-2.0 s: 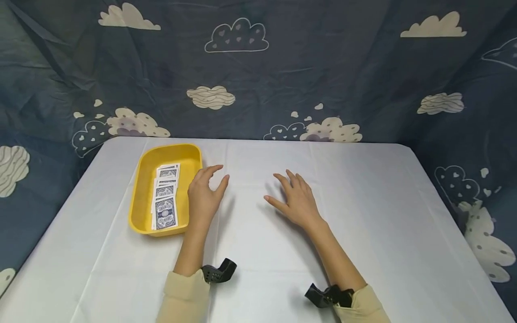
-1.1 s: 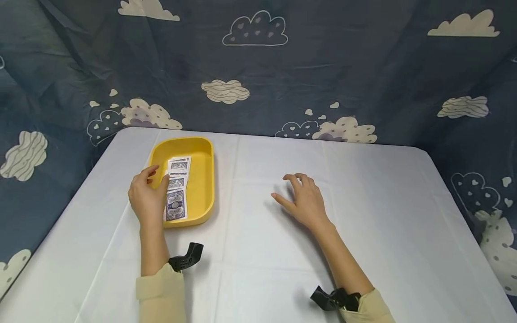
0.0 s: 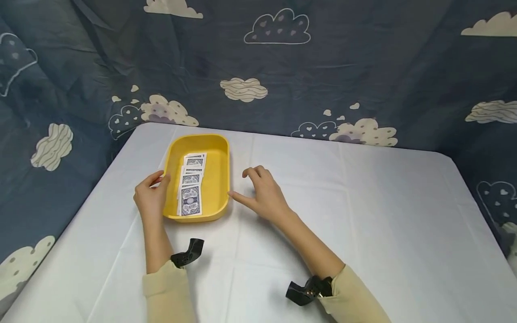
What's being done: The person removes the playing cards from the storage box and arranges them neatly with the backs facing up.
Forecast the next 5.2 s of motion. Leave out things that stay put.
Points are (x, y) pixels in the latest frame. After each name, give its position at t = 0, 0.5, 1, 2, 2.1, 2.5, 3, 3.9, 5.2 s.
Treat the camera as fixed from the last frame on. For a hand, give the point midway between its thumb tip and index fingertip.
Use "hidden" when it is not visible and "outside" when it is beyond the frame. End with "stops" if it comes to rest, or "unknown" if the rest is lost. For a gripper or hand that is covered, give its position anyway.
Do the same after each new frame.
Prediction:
blue-backed playing card: (191, 201) (191, 201) (191, 201) (190, 200) (192, 200) (196, 197) (195, 198) (201, 174) (257, 180)
right hand: (245, 186) (210, 191) (197, 200) (199, 202) (198, 202) (200, 200) (201, 200) (206, 175) (260, 182)

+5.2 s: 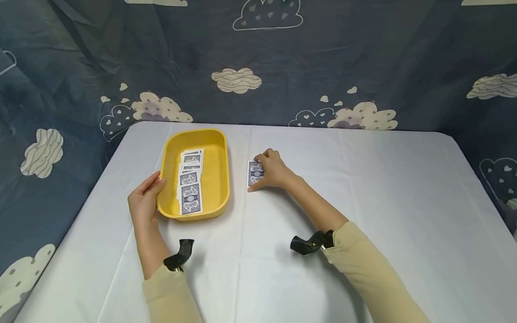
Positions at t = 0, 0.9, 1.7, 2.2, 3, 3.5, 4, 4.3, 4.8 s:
blue-backed playing card: (191, 199) (191, 199) (191, 199) (186, 200) (244, 160) (287, 174) stops
right hand: (259, 174) (227, 160) (199, 199) (195, 198) (253, 162) (294, 174) (294, 175) (292, 173) (261, 158)

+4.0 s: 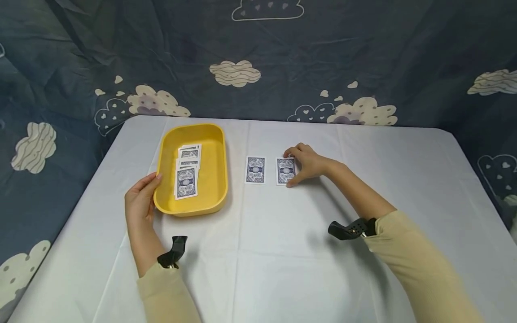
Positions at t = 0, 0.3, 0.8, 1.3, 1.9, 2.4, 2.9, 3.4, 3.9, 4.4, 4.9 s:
blue-backed playing card: (186, 182) (186, 182) (186, 182) (186, 182) (186, 182) (185, 185) (186, 188) (184, 179) (237, 154) (316, 164) (318, 171)
right hand: (293, 171) (291, 169) (260, 153) (205, 171) (192, 185) (191, 184) (195, 190) (191, 179) (244, 155) (320, 165) (323, 172)

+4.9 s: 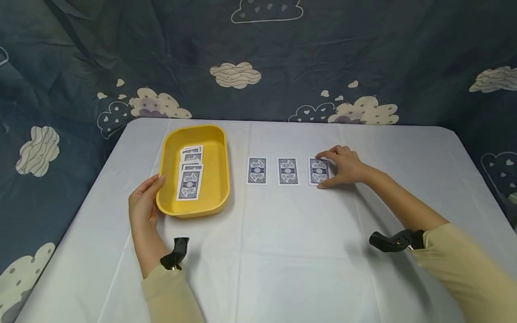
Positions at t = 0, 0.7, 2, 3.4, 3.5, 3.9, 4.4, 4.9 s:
blue-backed playing card: (189, 185) (189, 185) (189, 185) (189, 196) (188, 196) (185, 183) (253, 147) (344, 163)
right hand: (325, 172) (313, 159) (195, 185) (196, 196) (196, 195) (193, 182) (260, 148) (346, 164)

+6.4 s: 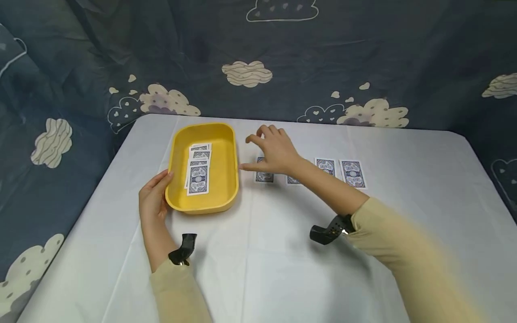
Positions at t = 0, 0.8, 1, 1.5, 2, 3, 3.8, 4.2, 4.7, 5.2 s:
blue-backed playing card: (198, 179) (198, 179) (196, 181) (196, 182) (209, 157) (380, 177) stops
right hand: (252, 156) (205, 180) (206, 182) (203, 181) (218, 160) (383, 177) (346, 157) (289, 149) (222, 158) (203, 175)

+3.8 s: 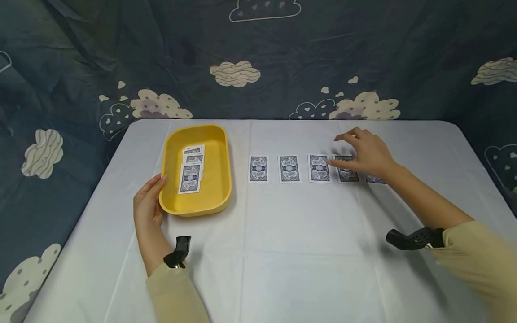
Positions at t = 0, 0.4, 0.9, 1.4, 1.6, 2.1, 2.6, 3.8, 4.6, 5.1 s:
blue-backed playing card: (190, 179) (190, 179) (190, 179) (190, 179) (190, 179) (187, 180) (188, 159) (392, 165) (402, 174) (402, 174)
right hand: (338, 152) (281, 147) (214, 159) (196, 178) (199, 177) (200, 180) (201, 160) (399, 166) (390, 158) (297, 138)

